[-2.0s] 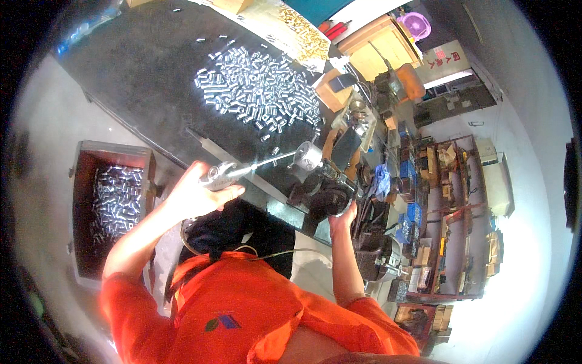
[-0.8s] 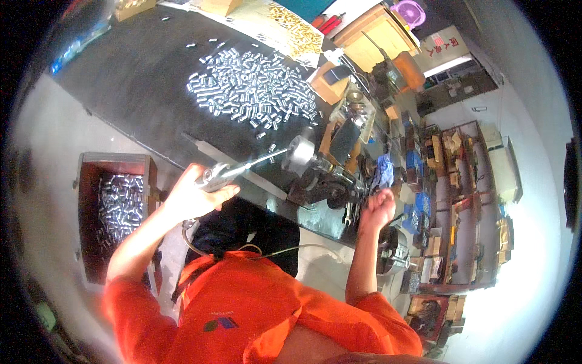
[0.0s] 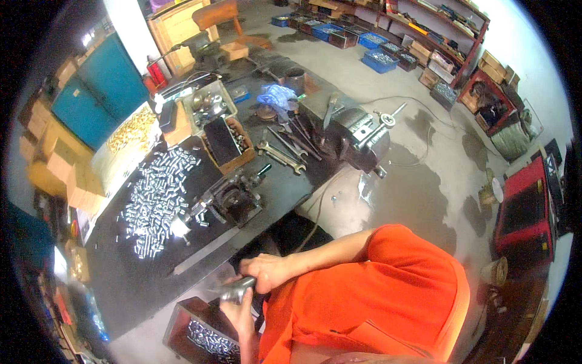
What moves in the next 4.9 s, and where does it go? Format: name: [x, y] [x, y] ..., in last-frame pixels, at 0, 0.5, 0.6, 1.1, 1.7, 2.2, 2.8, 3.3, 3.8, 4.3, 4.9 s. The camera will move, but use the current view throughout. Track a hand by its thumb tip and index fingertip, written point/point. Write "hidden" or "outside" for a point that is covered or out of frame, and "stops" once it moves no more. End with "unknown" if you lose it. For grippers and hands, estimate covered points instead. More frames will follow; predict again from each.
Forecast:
metal air blow gun: [236, 289] [278, 258] [281, 255] [269, 263] [261, 269] [261, 269] [252, 284] [269, 265] stops
long-handled brush: [330, 109] [330, 109] [330, 109] [330, 109] [330, 109] [252, 129] [171, 268] [186, 264] [181, 261] [181, 257] [179, 254]
crank handle of bench threading machine: [264, 170] [264, 170] [264, 170] [264, 170] [264, 170] [264, 170] [264, 170] [264, 170] [270, 156] [276, 171] [260, 146]
left hand: [246, 288]/[237, 280] [230, 282]/[234, 279] [230, 281]/[232, 278] [227, 283]/[228, 280] [248, 282]/[248, 277] [242, 270]/[239, 263] [191, 284]/[190, 278] [193, 284]/[192, 280] [189, 270]/[188, 265] [188, 264]/[185, 259] [187, 261]/[184, 256]
right hand: [259, 286]/[246, 279] [301, 259]/[302, 255] [304, 257]/[305, 253] [293, 267]/[290, 265] [330, 134]/[325, 118] [281, 190]/[267, 184] [254, 282]/[233, 280] [295, 162]/[285, 157] [276, 141]/[271, 141] [275, 152]/[265, 153] [272, 119]/[266, 120]

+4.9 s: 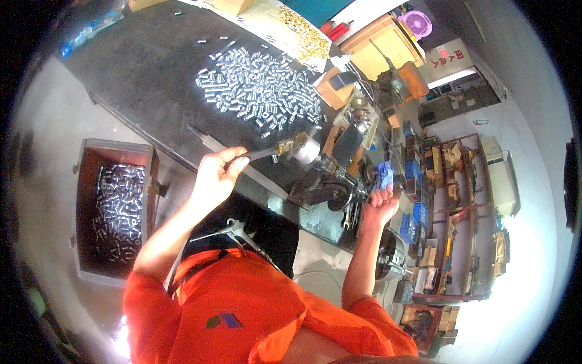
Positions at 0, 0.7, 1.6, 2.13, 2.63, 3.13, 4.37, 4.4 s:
metal air blow gun: [235, 230] [235, 230] [235, 230] [235, 230] [235, 230] [235, 230] [274, 245] [279, 244]
long-handled brush: [263, 153] [261, 157] [364, 219] [381, 208] [395, 222] stops
crank handle of bench threading machine: [378, 197] [362, 187] [310, 220] stops
left hand: [246, 161]/[245, 153] [246, 166]/[245, 162] [323, 220]/[330, 219] [243, 170]/[245, 168] [273, 160]/[269, 152] [270, 161]/[269, 153] [223, 218]/[224, 222] [222, 216]/[223, 220]
right hand: [392, 194]/[389, 190] [367, 180]/[361, 176] [324, 254]/[328, 234] [389, 223]/[385, 217] [390, 231]/[388, 221] [316, 250]/[311, 243] [279, 258]/[274, 253] [280, 257]/[274, 252]

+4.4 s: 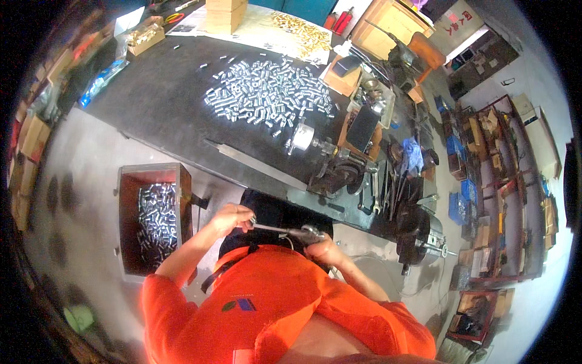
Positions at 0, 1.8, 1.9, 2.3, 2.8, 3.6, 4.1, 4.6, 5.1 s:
metal air blow gun: [305, 235] [298, 221] [298, 221] [280, 230] [272, 226] stops
crank handle of bench threading machine: [336, 207] [336, 207] [336, 207] [336, 207] [336, 207] [370, 201] [391, 191] [376, 181] [397, 175]
small silver metal sleeve: [253, 220] [244, 209] [243, 210] [244, 182] [291, 134] stops
left hand: [250, 214]/[252, 218] [239, 200]/[241, 203] [241, 201]/[243, 205] [244, 174]/[245, 177] [287, 131]/[290, 129] [289, 131]/[291, 133] stops
right hand: [308, 248]/[303, 243] [304, 235]/[303, 235] [304, 236]/[300, 235] [287, 244]/[283, 242] [339, 244]/[331, 238] [380, 191]/[377, 194] [401, 181]/[398, 184] [379, 168]/[375, 167] [406, 166]/[402, 171]

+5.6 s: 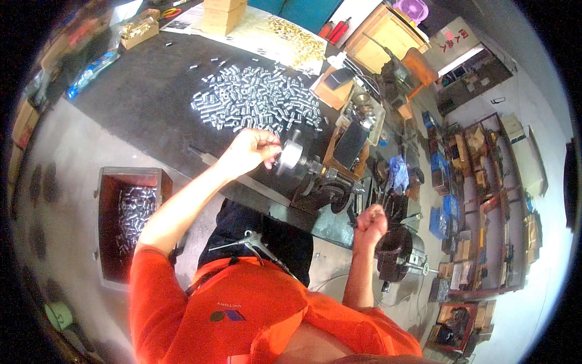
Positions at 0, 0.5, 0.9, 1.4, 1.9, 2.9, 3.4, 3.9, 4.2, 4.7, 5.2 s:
crank handle of bench threading machine: [367, 220] [379, 181] [354, 220] [375, 217] [353, 211] [355, 223] [381, 181] [371, 218] [380, 181] [379, 212] [374, 178]
small silver metal sleeve: [280, 149] [280, 148] [278, 151] [175, 187] hidden hidden hidden hidden hidden hidden hidden
small silver metal sleeve: hidden hidden hidden hidden [263, 144] [282, 149] [281, 149] [281, 149] [283, 149] [280, 151] [276, 147]
left hand: [278, 149]/[281, 151] [277, 145]/[280, 145] [276, 145]/[278, 144] [172, 183]/[173, 185] [252, 151]/[255, 147] [278, 147]/[282, 144] [278, 147]/[283, 146] [279, 148]/[283, 145] [279, 149]/[284, 145] [276, 150]/[279, 147] [276, 146]/[279, 144]
right hand: [377, 209]/[374, 212] [384, 171]/[381, 172] [364, 206]/[361, 209] [386, 208]/[379, 208] [358, 200]/[356, 200] [365, 212]/[362, 213] [385, 172]/[382, 170] [378, 208]/[375, 212] [386, 171]/[382, 171] [391, 201]/[384, 204] [377, 172]/[372, 172]

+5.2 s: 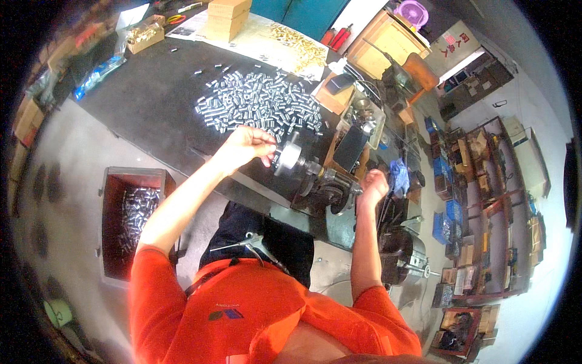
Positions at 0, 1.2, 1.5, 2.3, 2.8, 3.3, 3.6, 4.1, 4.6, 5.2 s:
crank handle of bench threading machine: [374, 181] [356, 225] [353, 211] [353, 217] [359, 225] [369, 221] [380, 206] [380, 206] [358, 204] [383, 188]
left hand: [276, 149]/[279, 147] [187, 178]/[187, 176] [269, 164]/[273, 159] [275, 148]/[278, 145] [277, 148]/[280, 147] [276, 149]/[281, 149] [275, 148]/[281, 147] [275, 150]/[280, 149] stops
right hand: [377, 175]/[372, 175] [365, 213]/[360, 215] [359, 198]/[356, 197] [359, 204]/[356, 205] [367, 215]/[363, 216] [377, 213]/[373, 212] [388, 199]/[383, 201] [388, 196]/[383, 197] [362, 190]/[359, 189] [389, 177]/[385, 177]

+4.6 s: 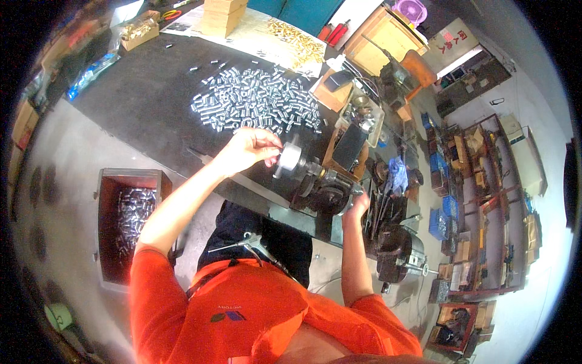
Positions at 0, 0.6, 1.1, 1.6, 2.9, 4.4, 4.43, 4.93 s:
crank handle of bench threading machine: [356, 202] [383, 186] [376, 217] [378, 182] [351, 211] [363, 225] stops
left hand: [278, 152]/[282, 149] [277, 152]/[280, 148] [275, 152]/[277, 150] [273, 147]/[275, 145] [239, 161]/[238, 159] [276, 148]/[280, 149] stops
right hand: [361, 188]/[358, 187] [389, 176]/[384, 176] [388, 206]/[381, 208] [383, 174]/[378, 173] [358, 200]/[356, 200] [373, 214]/[367, 215] [374, 214]/[368, 214] [368, 216]/[365, 215]

